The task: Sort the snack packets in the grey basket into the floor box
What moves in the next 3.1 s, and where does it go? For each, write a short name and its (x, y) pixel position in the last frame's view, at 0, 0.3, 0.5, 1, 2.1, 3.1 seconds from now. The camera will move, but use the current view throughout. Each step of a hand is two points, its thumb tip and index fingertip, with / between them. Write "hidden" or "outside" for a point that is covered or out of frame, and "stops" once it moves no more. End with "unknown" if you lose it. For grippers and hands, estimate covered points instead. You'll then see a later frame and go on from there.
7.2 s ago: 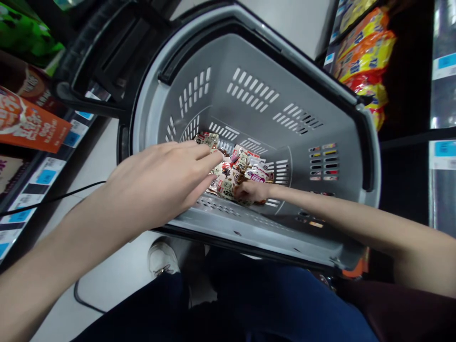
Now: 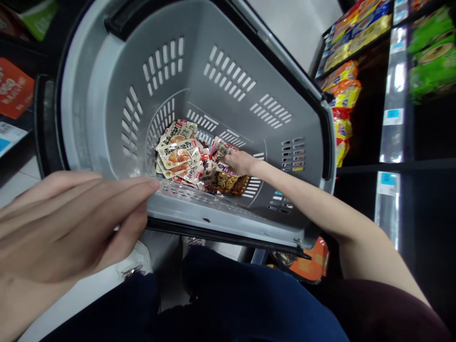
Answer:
purple-and-white noodle snack packet: (222, 150) (221, 152) (224, 147) (220, 125) (155, 79) (113, 40)
purple-and-white noodle snack packet: hidden hidden hidden hidden (238, 89) (381, 60)
right hand: (229, 168)/(223, 163) (230, 167)/(225, 163) (229, 155)/(234, 153) (258, 76)/(253, 104) (241, 95)/(223, 88) (320, 55)/(326, 28)

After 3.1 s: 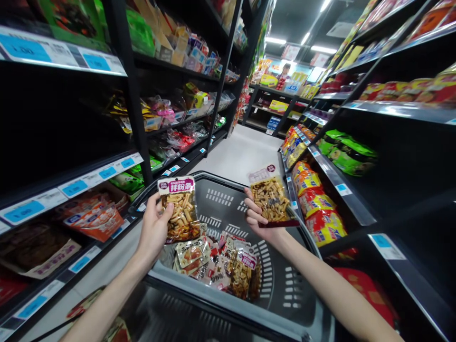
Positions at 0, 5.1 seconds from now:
purple-and-white noodle snack packet: (179, 209) (41, 247)
left hand: (177, 201)/(167, 192) (66, 242)/(64, 243)
right hand: (251, 198)/(247, 192) (238, 257)/(239, 258)

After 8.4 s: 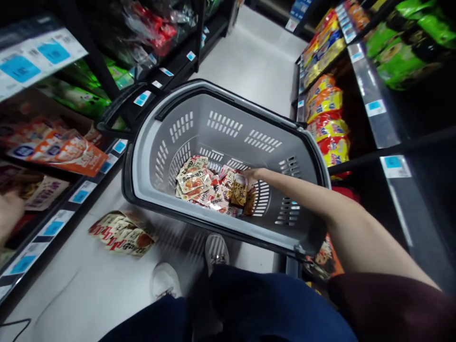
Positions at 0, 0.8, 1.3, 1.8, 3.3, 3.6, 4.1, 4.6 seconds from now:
bunch of noodle snack packets: hidden (230, 190) (194, 159) (167, 136) (120, 137) (1, 97) (32, 72) outside

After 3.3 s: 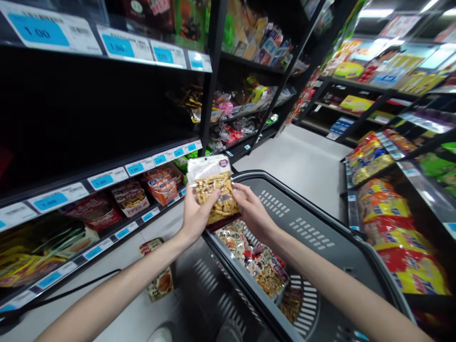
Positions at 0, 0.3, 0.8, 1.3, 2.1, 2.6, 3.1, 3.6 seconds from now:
bunch of noodle snack packets: (213, 189) (201, 172) (213, 168) (181, 173) (161, 278) (169, 236) (172, 239) (166, 250)
left hand: (218, 188)/(203, 176) (215, 177)/(189, 163) (222, 172)/(204, 155) (186, 189)/(175, 164) (171, 272)/(189, 237) (142, 219)/(165, 220) (152, 216)/(157, 218) (147, 201)/(124, 206)
right hand: (234, 187)/(233, 184) (247, 184)/(233, 182) (236, 172)/(223, 170) (186, 193)/(182, 183) (169, 293)/(168, 283) (165, 249)/(168, 232) (175, 246)/(164, 234) (174, 252)/(159, 243)

